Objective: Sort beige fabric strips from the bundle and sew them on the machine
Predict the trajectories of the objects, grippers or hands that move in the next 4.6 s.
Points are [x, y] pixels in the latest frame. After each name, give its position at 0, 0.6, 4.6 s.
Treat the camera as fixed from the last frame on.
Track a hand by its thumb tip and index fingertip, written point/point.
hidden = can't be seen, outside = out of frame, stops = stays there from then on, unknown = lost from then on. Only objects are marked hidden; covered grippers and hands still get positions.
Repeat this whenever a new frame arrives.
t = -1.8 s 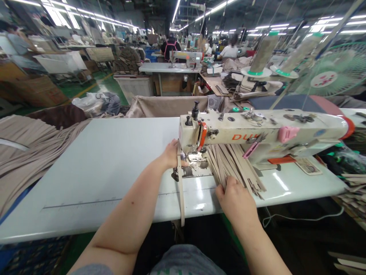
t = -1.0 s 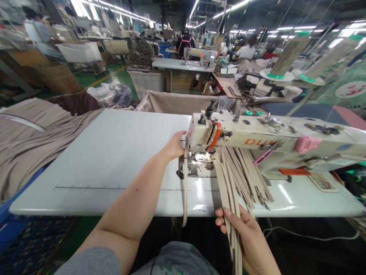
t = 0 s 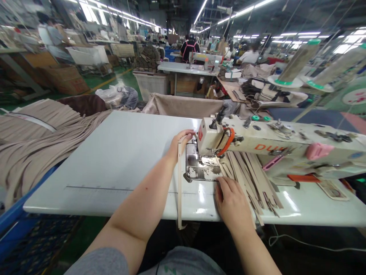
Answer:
single beige fabric strip: [180, 183] [190, 182] [191, 196]
left hand: [193, 134]/[195, 134] [188, 156]/[187, 152] [170, 213]/[175, 217]
right hand: [218, 185]/[216, 178] [220, 184]/[222, 172] [211, 195]/[207, 191]

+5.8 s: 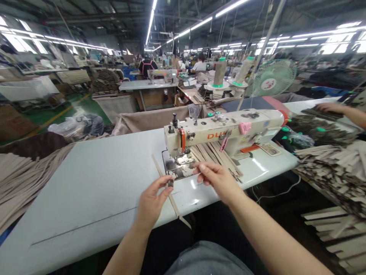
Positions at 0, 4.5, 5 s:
right hand: [200, 165]/[195, 165] [234, 113]/[230, 109] [225, 118]/[216, 116]

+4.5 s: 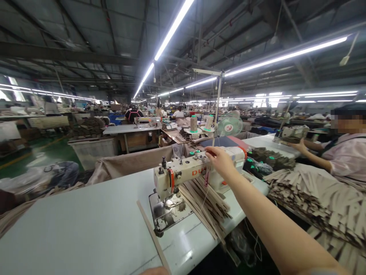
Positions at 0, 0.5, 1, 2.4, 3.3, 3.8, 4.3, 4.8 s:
round metal bobbin: hidden hidden outside [164, 219] [162, 214] [169, 220] [172, 214] [172, 218]
right hand: [207, 153]/[203, 150] [202, 157]/[195, 155] [222, 163]/[221, 169] [203, 152]/[202, 155] [202, 151]/[201, 152] [200, 152]/[199, 153] [203, 152]/[203, 152] [201, 153]/[201, 154]

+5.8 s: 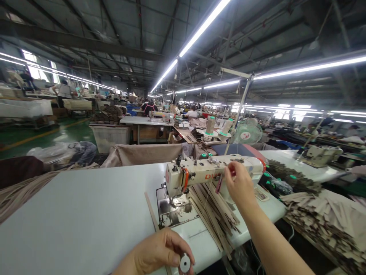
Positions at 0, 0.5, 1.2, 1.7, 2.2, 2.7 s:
round metal bobbin: [185, 264] [185, 266] [185, 264] [176, 218] [167, 205] [165, 203]
pink thread snips: [220, 184] [223, 193] [217, 165] [211, 197] [184, 239] [192, 231]
left hand: [181, 260]/[192, 259] [181, 268]/[192, 260] [180, 264]/[190, 258] [173, 220]/[178, 214] [166, 207]/[170, 201] [163, 205]/[168, 200]
right hand: [227, 168]/[226, 166] [223, 190]/[221, 194] [221, 169]/[223, 172] [207, 198]/[208, 203] [185, 240]/[191, 251] [185, 234]/[192, 246]

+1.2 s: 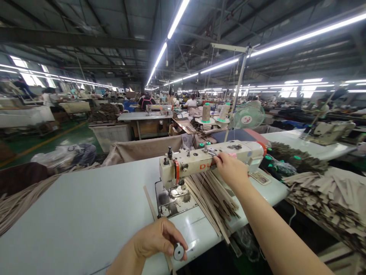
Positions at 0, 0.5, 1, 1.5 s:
round metal bobbin: [178, 252] [170, 210] [162, 198] [159, 196]
pink thread snips: [213, 154] [206, 187] [181, 228] [188, 220]
left hand: [173, 253]/[185, 246] [167, 212]/[173, 205] [160, 200]/[165, 193] [156, 199]/[162, 192]
right hand: [216, 157]/[219, 160] [202, 188]/[204, 192] [182, 229]/[188, 238] [181, 223]/[189, 234]

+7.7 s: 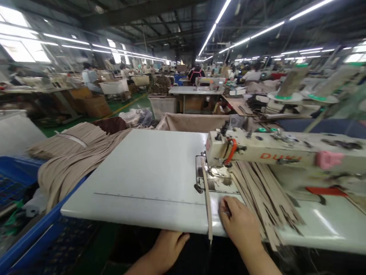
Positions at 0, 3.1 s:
left hand: [188, 234]/[189, 231] [200, 193]/[202, 192]

